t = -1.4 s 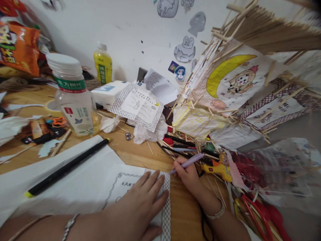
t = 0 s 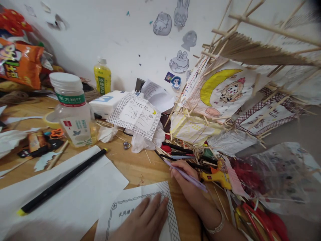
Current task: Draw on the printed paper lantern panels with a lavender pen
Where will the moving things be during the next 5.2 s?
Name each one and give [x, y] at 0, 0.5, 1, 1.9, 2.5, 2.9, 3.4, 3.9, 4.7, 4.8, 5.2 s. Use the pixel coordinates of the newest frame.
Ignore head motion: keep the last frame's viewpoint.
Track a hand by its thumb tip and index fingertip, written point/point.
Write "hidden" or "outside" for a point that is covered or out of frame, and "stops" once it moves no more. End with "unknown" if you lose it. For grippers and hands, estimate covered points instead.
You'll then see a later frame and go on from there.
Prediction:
lavender pen: [186, 175] [182, 185] [182, 185] [181, 186] [183, 182] [186, 180] [183, 187] [184, 186] [184, 184] [184, 184] [185, 181]
paper panel with sailboat print: [137, 226] [139, 227] [140, 229] [140, 231] stops
left hand: [152, 231]/[168, 213] [155, 235]/[170, 209] [161, 239]/[171, 213] outside/[171, 212] outside/[171, 214] outside/[170, 216] [163, 239]/[170, 212] outside/[171, 213] outside/[171, 214] outside/[171, 214] outside/[170, 214]
right hand: [173, 170]/[170, 167] [163, 181]/[162, 180] [163, 181]/[168, 194] [164, 181]/[169, 193] [167, 176]/[171, 188] [169, 176]/[172, 189] [165, 182]/[172, 194] [165, 181]/[172, 194] [166, 179]/[172, 192] [167, 179]/[172, 191] [169, 176]/[173, 188]

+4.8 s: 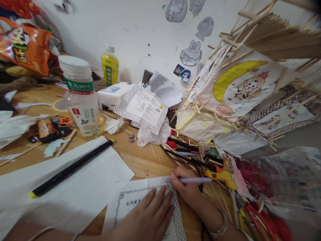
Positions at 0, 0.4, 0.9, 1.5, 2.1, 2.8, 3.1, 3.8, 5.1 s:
lavender pen: [189, 180] [190, 178] [191, 174] [189, 181] [190, 177] [193, 177] [192, 180] [192, 177] [192, 180]
right hand: [171, 174]/[176, 186] [173, 171]/[177, 183] [176, 168]/[178, 180] [173, 175]/[177, 187] [175, 170]/[178, 183] [175, 172]/[178, 185] [174, 174]/[179, 188] [175, 171]/[179, 183] [175, 174]/[180, 187]

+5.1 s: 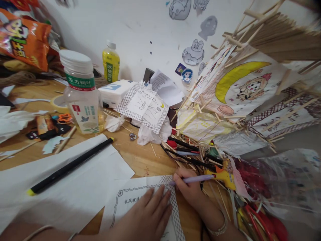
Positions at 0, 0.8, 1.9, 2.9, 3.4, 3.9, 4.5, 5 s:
lavender pen: [193, 179] [193, 173] [194, 178] [192, 179] [193, 175] [200, 169] [193, 173] [181, 177]
paper panel with sailboat print: [143, 221] [143, 221] [142, 221] [142, 222] [142, 222] [143, 219] [139, 217] [144, 189]
left hand: [169, 239]/[172, 208] [169, 236]/[172, 208] [169, 237]/[172, 207] [169, 238]/[172, 208] [170, 236]/[171, 208] [160, 235]/[173, 207] [157, 177]/[149, 173] [148, 145]/[146, 140]
right hand: [175, 174]/[180, 186] [179, 167]/[182, 179] [177, 173]/[180, 186] [176, 174]/[181, 187] [178, 170]/[182, 182] [186, 160]/[188, 172] [181, 157]/[177, 155] [166, 175]/[170, 161]

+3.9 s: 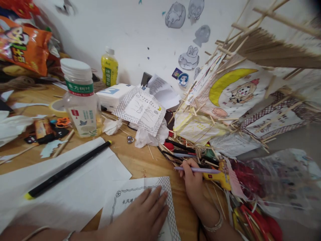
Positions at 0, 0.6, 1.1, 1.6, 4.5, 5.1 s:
lavender pen: [197, 170] [189, 174] [177, 179] [195, 169] [203, 182] [204, 173]
paper panel with sailboat print: [140, 221] [137, 220] [141, 191] [161, 163] [159, 195] [166, 159]
left hand: [157, 237]/[170, 209] [154, 179]/[146, 176] [145, 148]/[144, 142] [145, 148]/[146, 145] [147, 163]/[150, 167] [155, 190]/[166, 174]
right hand: [183, 161]/[184, 173] [178, 159]/[174, 157] [163, 177]/[167, 163] [186, 156]/[190, 153] [181, 178]/[183, 168] [190, 160]/[194, 155]

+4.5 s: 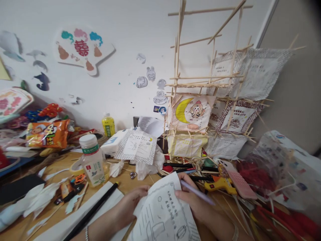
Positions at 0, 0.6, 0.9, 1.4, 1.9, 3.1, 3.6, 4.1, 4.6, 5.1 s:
lavender pen: [196, 191] [200, 183] [204, 186] [198, 191] [209, 196] [180, 218] [180, 219] [180, 220] [179, 219] [182, 217]
paper panel with sailboat print: [163, 218] [163, 181] [161, 183] [166, 189] [169, 201] [173, 208] stops
left hand: [149, 191]/[153, 194] [154, 210]/[166, 196] [153, 190]/[157, 186] [156, 193]/[158, 189] [161, 201]/[162, 202] [159, 226]/[158, 215] [159, 227]/[159, 215] [162, 227]/[159, 214] stops
right hand: [176, 193]/[178, 184] [184, 176]/[188, 170] [187, 173]/[187, 170] [184, 180]/[189, 173] [193, 181]/[183, 183] [161, 223]/[173, 232] [162, 225]/[173, 235] [163, 226]/[174, 232] [164, 227]/[175, 233] [165, 223]/[175, 232]

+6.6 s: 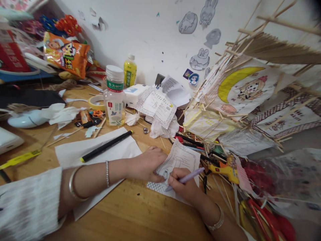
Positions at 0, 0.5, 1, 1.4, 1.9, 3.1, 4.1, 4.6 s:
lavender pen: [185, 179] [187, 177] [211, 165] [207, 173] [197, 169] [188, 175] stops
paper panel with sailboat print: [178, 169] [178, 169] [178, 172] [177, 154] [177, 164] [180, 162] stops
left hand: [163, 181]/[163, 169] [162, 181]/[164, 169] [163, 180]/[176, 173] [163, 167]/[176, 154] [157, 170]/[180, 166] [161, 174]/[177, 173] stops
right hand: [168, 178]/[178, 186] [170, 174]/[176, 182] [204, 154]/[197, 158] [191, 156]/[190, 157] [176, 166]/[181, 176] [171, 171]/[178, 183] [171, 172]/[180, 182] [171, 174]/[180, 183]

